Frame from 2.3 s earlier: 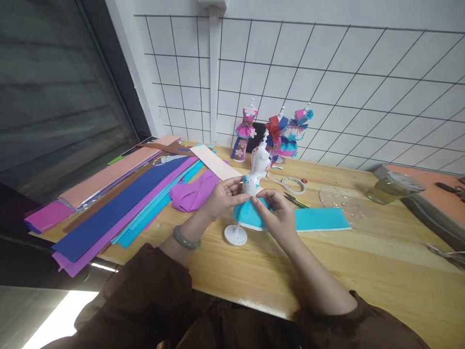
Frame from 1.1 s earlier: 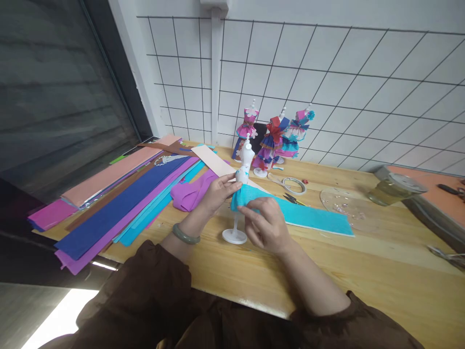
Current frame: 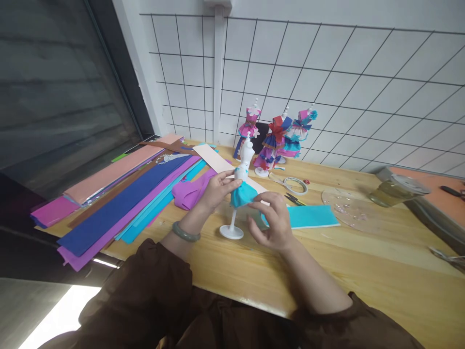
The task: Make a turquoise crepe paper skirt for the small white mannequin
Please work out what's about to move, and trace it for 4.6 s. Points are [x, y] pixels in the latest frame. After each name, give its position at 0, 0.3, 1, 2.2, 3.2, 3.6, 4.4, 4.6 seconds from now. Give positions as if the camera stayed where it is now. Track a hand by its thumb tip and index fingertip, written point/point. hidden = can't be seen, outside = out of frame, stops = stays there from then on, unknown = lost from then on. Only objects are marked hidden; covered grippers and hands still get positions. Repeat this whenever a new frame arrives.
small white mannequin: [242, 174] [245, 177] [251, 183] [255, 185] stops
left hand: [242, 182]/[240, 171] [246, 185]/[243, 175] [246, 194]/[248, 176] [249, 197]/[253, 176] [250, 197]/[249, 172] [250, 197]/[250, 173] [251, 201]/[253, 175] [252, 202]/[254, 175]
right hand: [250, 216]/[247, 207] [245, 217]/[236, 216] [263, 196]/[257, 191] [255, 199]/[255, 201] [257, 199]/[255, 198] [257, 201]/[253, 202] stops

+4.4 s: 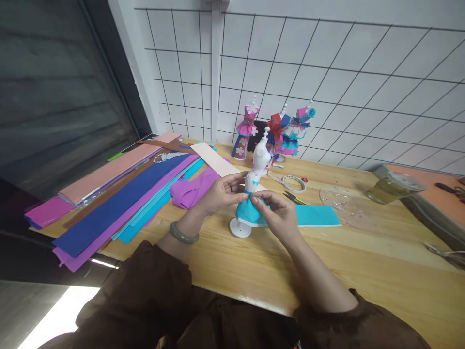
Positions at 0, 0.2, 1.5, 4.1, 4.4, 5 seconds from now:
small white mannequin: [253, 181] [254, 181] [254, 183] [241, 175] [249, 180] [256, 187]
turquoise crepe paper strip: [302, 215] [302, 215] [301, 216] [266, 209] [266, 211] [271, 217]
left hand: [250, 199]/[252, 173] [251, 200]/[253, 173] [251, 197]/[252, 175] [237, 180]/[243, 171] [243, 189]/[249, 175] [250, 196]/[253, 181]
right hand: [253, 200]/[252, 198] [253, 200]/[253, 197] [253, 198]/[256, 196] [299, 198]/[283, 191] [257, 193]/[255, 194] [260, 193]/[263, 208]

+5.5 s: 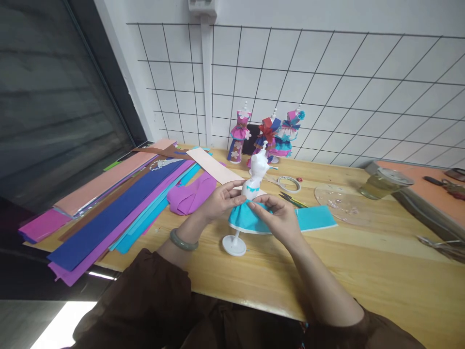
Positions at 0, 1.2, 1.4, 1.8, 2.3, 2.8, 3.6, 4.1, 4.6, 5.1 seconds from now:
small white mannequin: [252, 189] [251, 189] [251, 190] [253, 190] [254, 191] [254, 191] [253, 190] [241, 183] [241, 181] [247, 182]
turquoise crepe paper strip: [302, 219] [307, 232] [308, 232] [307, 229] [307, 232] [308, 232] [306, 234] [298, 228] [292, 224] [304, 238]
left hand: [246, 200]/[248, 182] [247, 202]/[248, 183] [248, 204]/[250, 182] [249, 205]/[251, 184] [249, 205]/[254, 184] [249, 203]/[255, 185] [249, 196]/[255, 186] [242, 186]/[244, 184] [242, 186]/[243, 182] [243, 190]/[248, 181]
right hand: [250, 204]/[251, 205] [254, 204]/[253, 206] [254, 206]/[251, 207] [254, 203]/[253, 203] [254, 203]/[254, 202] [253, 204]/[254, 202] [259, 197]/[256, 198] [242, 214]/[239, 202] [238, 217]/[232, 216] [266, 198]/[265, 197]

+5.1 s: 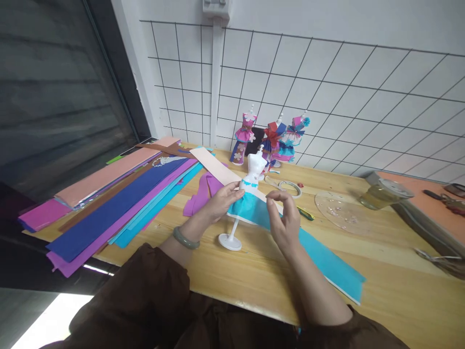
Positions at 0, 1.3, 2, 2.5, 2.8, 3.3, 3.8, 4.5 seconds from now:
small white mannequin: [250, 184] [257, 190] stops
left hand: [246, 192]/[250, 184] [250, 198]/[255, 189] [254, 204]/[253, 183] stops
right hand: [268, 202]/[267, 200] [255, 206]/[260, 213] [257, 205]/[262, 211] [258, 203]/[262, 210] [258, 203]/[262, 210] [258, 204]/[260, 208] [260, 204]/[263, 209] [258, 209]/[255, 207]

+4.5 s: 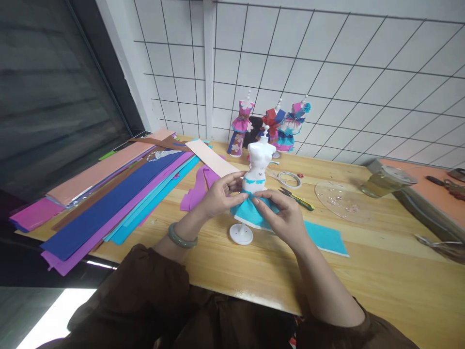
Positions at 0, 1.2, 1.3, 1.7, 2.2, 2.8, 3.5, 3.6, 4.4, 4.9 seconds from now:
small white mannequin: [254, 181] [256, 182] [255, 182] [244, 177] [243, 178] [247, 181] [249, 182] stops
turquoise crepe paper strip: [310, 233] [308, 229] [308, 229] [304, 228] [290, 222] [300, 224] [302, 221] [302, 222] [301, 222] [305, 224]
left hand: [250, 197]/[250, 173] [252, 198]/[251, 175] [252, 197]/[250, 175] [245, 186]/[240, 172] [244, 187]/[239, 176] [246, 190]/[246, 176] [248, 192]/[249, 177] [250, 193]/[251, 179] [250, 197]/[253, 181] [249, 195]/[246, 169]
right hand: [255, 201]/[252, 199] [256, 198]/[258, 200] [255, 198]/[257, 200] [248, 208]/[253, 190] [240, 215]/[234, 214] [259, 193]/[254, 198] [251, 199]/[253, 202] [251, 198]/[253, 202] [251, 197]/[257, 204] [254, 199]/[252, 199]

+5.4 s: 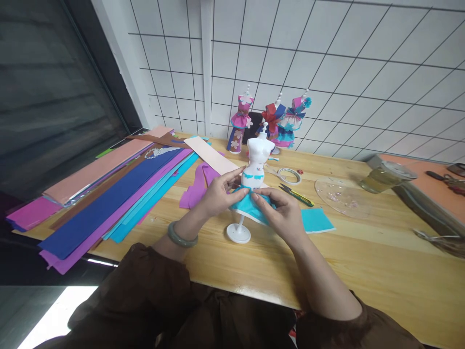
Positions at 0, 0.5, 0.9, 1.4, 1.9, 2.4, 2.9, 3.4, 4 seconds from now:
small white mannequin: [254, 178] [254, 179] [255, 179] [257, 180] [254, 179] [242, 176] [240, 175] [240, 175] [249, 179]
turquoise crepe paper strip: [307, 220] [308, 220] [309, 220] [310, 220] [308, 219] [293, 216] [291, 215] [287, 211] [267, 211]
left hand: [251, 191]/[248, 166] [251, 193]/[251, 168] [251, 193]/[251, 168] [252, 195]/[254, 169] [252, 191]/[251, 169] [246, 182]/[241, 171] [243, 181]/[240, 170] [241, 180]/[239, 170] [248, 188]/[245, 170]
right hand: [254, 196]/[251, 194] [255, 195]/[257, 194] [258, 196]/[255, 196] [259, 196]/[258, 195] [257, 195]/[263, 190] [249, 205]/[238, 199] [246, 209]/[235, 206] [243, 212]/[233, 209] [254, 192]/[256, 199]

